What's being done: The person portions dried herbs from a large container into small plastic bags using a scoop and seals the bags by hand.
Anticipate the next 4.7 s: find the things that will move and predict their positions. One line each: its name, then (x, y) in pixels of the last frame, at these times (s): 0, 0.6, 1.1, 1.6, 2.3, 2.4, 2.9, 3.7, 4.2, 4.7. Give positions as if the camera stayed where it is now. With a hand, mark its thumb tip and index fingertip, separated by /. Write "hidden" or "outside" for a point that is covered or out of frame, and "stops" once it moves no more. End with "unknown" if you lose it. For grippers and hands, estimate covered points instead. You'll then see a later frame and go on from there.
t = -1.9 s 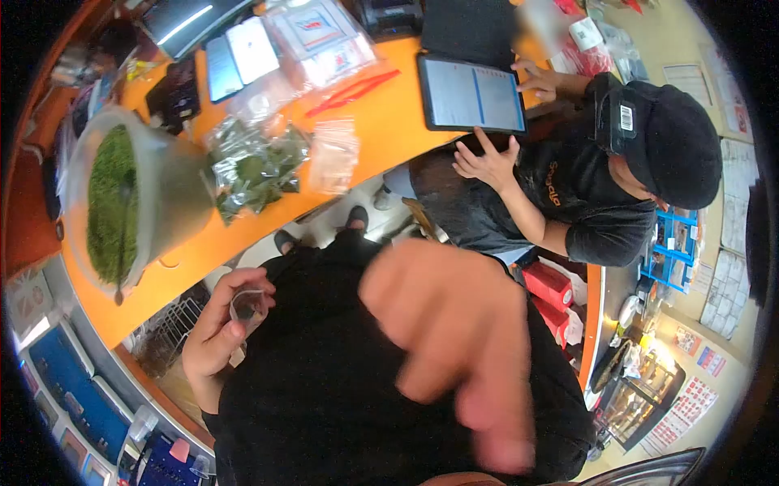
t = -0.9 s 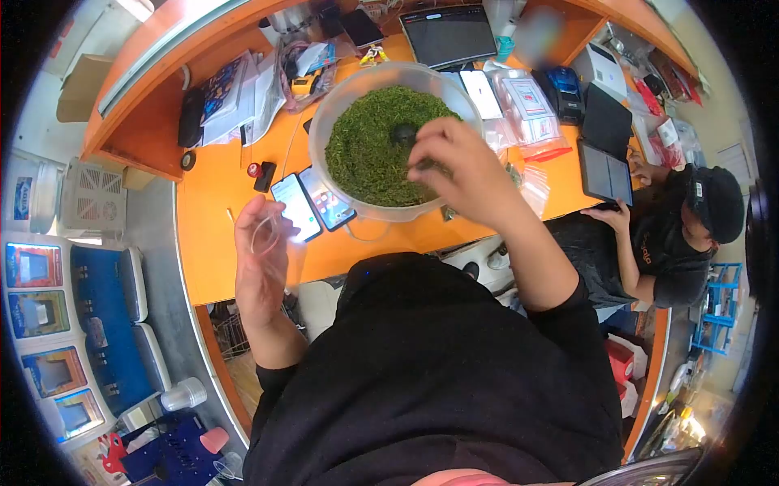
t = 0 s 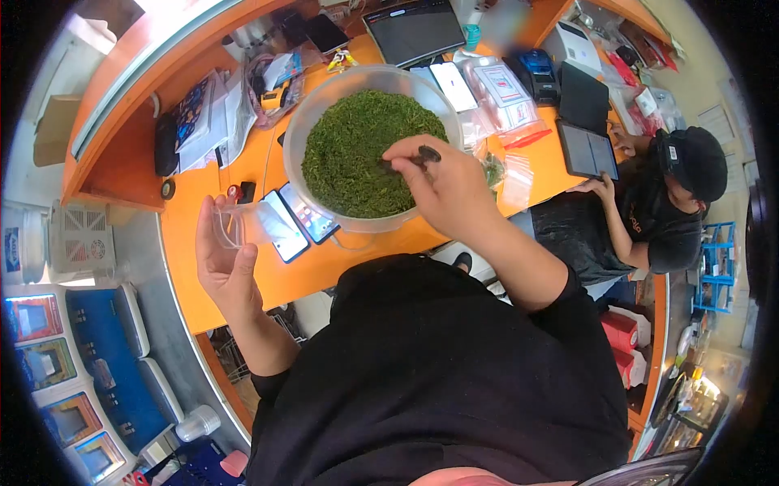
black long-handled scoop: (407, 159) (437, 145) (434, 150) (386, 187) stops
small clear zip bag: (241, 225) (286, 151) (373, 137) (371, 138) (530, 183) (550, 175) (572, 178) (542, 160) (542, 160) (530, 161)
left hand: (249, 242)/(208, 200) (305, 158)/(255, 119) (391, 151)/(345, 110) (399, 150)/(345, 92) (519, 154)/(517, 146) (542, 159)/(540, 154) (565, 172)/(565, 172) (497, 187)/(493, 177) stops
right hand: (402, 163)/(399, 156) (462, 126)/(454, 119) (442, 175)/(438, 175) (406, 170)/(405, 136) (551, 161)/(545, 150) (561, 168)/(558, 161) (577, 177)/(571, 176) (571, 194)/(567, 173) (574, 195)/(571, 175) (540, 167)/(536, 161)

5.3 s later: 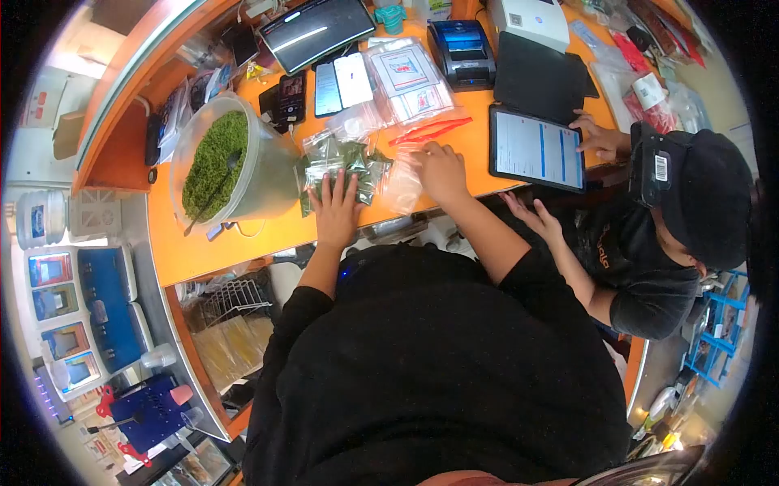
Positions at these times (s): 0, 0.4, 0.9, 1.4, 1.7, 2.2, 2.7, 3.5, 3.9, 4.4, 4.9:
small clear zip bag: (403, 180) (404, 182) (405, 227) (399, 235) (377, 234) (244, 255) (174, 267) (188, 276) (212, 273) (159, 293) (140, 274)
left hand: (361, 205)/(352, 175) (381, 194)/(361, 164) (403, 207)/(399, 219) (399, 219)/(392, 234) (364, 214)/(370, 232) (242, 257)/(252, 268) (180, 272)/(187, 279) (190, 287)/(197, 296) (216, 292)/(220, 301) (152, 297)/(166, 261) (124, 281)/(146, 247)
right hand: (417, 168)/(416, 155) (425, 163)/(413, 166) (406, 225)/(404, 214) (402, 223)/(402, 220) (375, 228)/(372, 226) (248, 257)/(250, 249) (179, 275)/(178, 270) (190, 288)/(195, 283) (217, 278)/(217, 272) (164, 305)/(166, 299) (180, 249)/(168, 234)

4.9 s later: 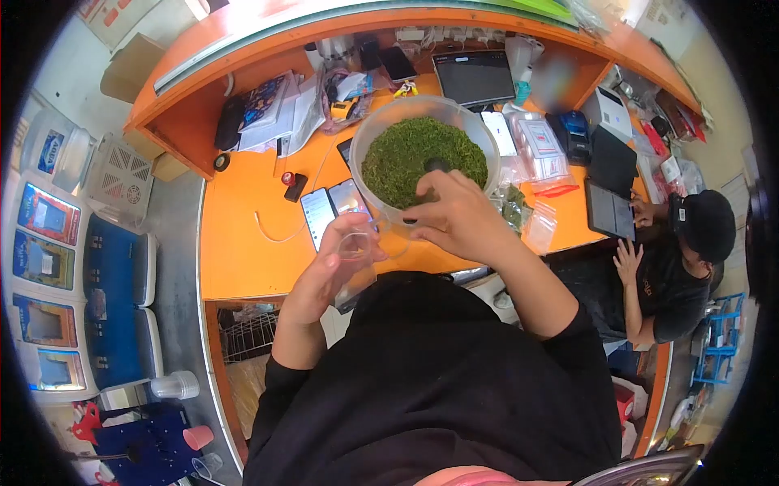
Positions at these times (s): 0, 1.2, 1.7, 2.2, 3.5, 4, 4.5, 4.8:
black long-handled scoop: (427, 185) (469, 164) (491, 161) (442, 201) stops
small clear zip bag: (358, 249) (351, 144) (431, 147) (422, 149) (575, 216) (514, 202) (545, 196) hidden
small clear zip bag: hidden hidden hidden hidden hidden (546, 227) (574, 215) (562, 238)
left hand: (329, 252)/(366, 215) (369, 158)/(333, 123) (444, 159)/(416, 123) (434, 160)/(416, 112) (577, 199)/(575, 197) (525, 209)/(517, 207) (570, 223)/(566, 227) (562, 235)/(552, 243)
right hand: (423, 233)/(413, 209) (486, 149)/(485, 146) (501, 170)/(502, 166) (471, 176)/(467, 156) (588, 204)/(586, 204) (557, 231)/(553, 228) (591, 201)/(580, 207) (573, 237)/(570, 226)

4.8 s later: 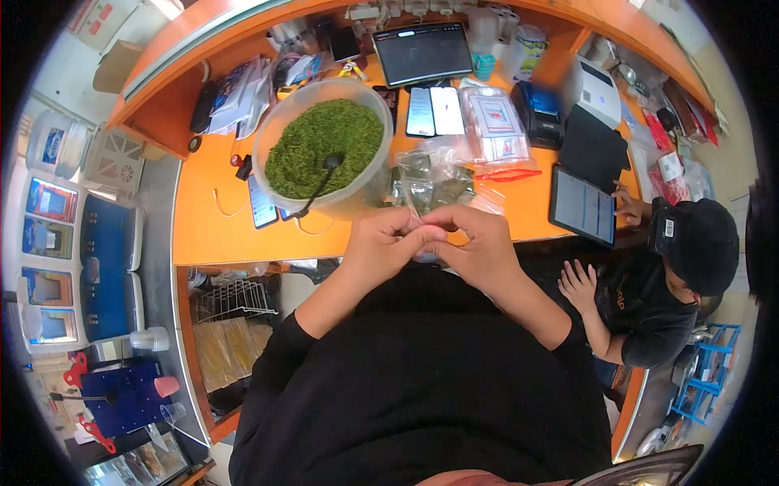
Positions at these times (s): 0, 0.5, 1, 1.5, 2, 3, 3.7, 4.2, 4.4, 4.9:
black long-handled scoop: (319, 185) (319, 185) (319, 185) (323, 185) (348, 150) (367, 136) (341, 154) (341, 154) (341, 154) hidden
small clear zip bag: (422, 233) (320, 216) (254, 258) (193, 217) (194, 174) (286, 142) (277, 144) (318, 199) (388, 204) (538, 219)
left hand: (428, 229)/(419, 236) (333, 229)/(335, 239) (248, 234)/(244, 228) (166, 220)/(217, 183) (206, 192)/(188, 148) (300, 155)/(281, 120) (290, 146)/(267, 105) (297, 168)/(302, 160) (362, 179)/(363, 169) (525, 215)/(526, 209)
right hand: (429, 233)/(431, 219) (338, 231)/(337, 221) (269, 280)/(259, 268) (298, 214)/(297, 203) (311, 150)/(313, 150) (332, 141)/(326, 133) (290, 174)/(305, 139) (336, 178)/(340, 169) (402, 196)/(406, 189) (544, 220)/(547, 214)

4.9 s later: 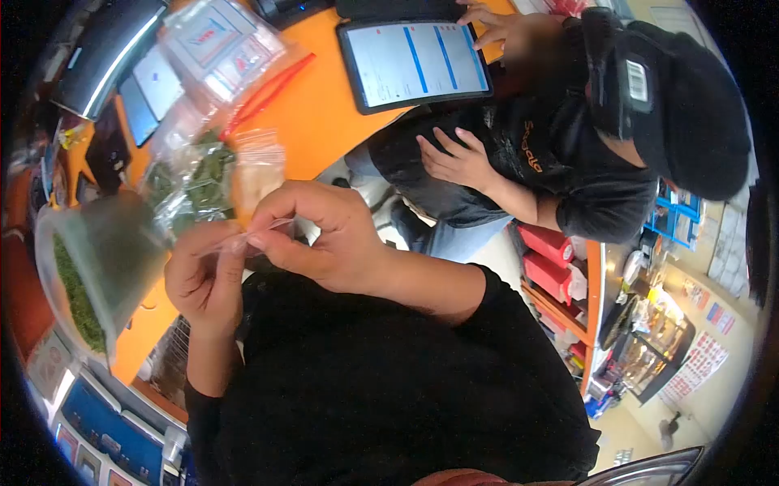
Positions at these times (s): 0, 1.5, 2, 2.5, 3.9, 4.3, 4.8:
small clear zip bag: (253, 239) (316, 167) (302, 204) (293, 212) (304, 200) (304, 198) (294, 202)
left hand: (232, 244)/(229, 233) (291, 175)/(287, 176) (266, 206)/(263, 207) (259, 219)/(259, 217) (270, 199)/(268, 199) (273, 197)/(271, 196) (263, 205)/(262, 205)
right hand: (257, 245)/(256, 228) (340, 163)/(335, 156) (482, 184)/(458, 182) (448, 247)/(437, 209) (499, 134)/(494, 117) (498, 121)/(490, 103) (452, 98)/(448, 96)

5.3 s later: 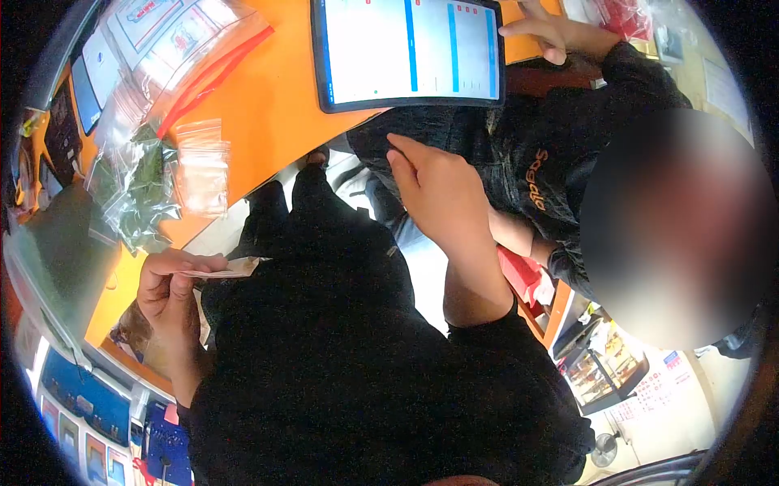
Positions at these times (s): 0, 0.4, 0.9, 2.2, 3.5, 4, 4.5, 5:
small clear zip bag: (226, 269) (219, 274) (205, 283) (196, 317) (207, 307) stops
left hand: (183, 271)/(189, 267) (178, 272)/(182, 266) (162, 267)/(172, 266) (159, 285)/(171, 287) (173, 269)/(184, 276) stops
right hand: (399, 156)/(399, 141) (392, 152)/(401, 130) (391, 143)/(414, 112) (420, 147)/(426, 143) (433, 132)/(441, 92) (444, 123)/(460, 86) (400, 137)/(423, 92) (392, 139)/(412, 95)

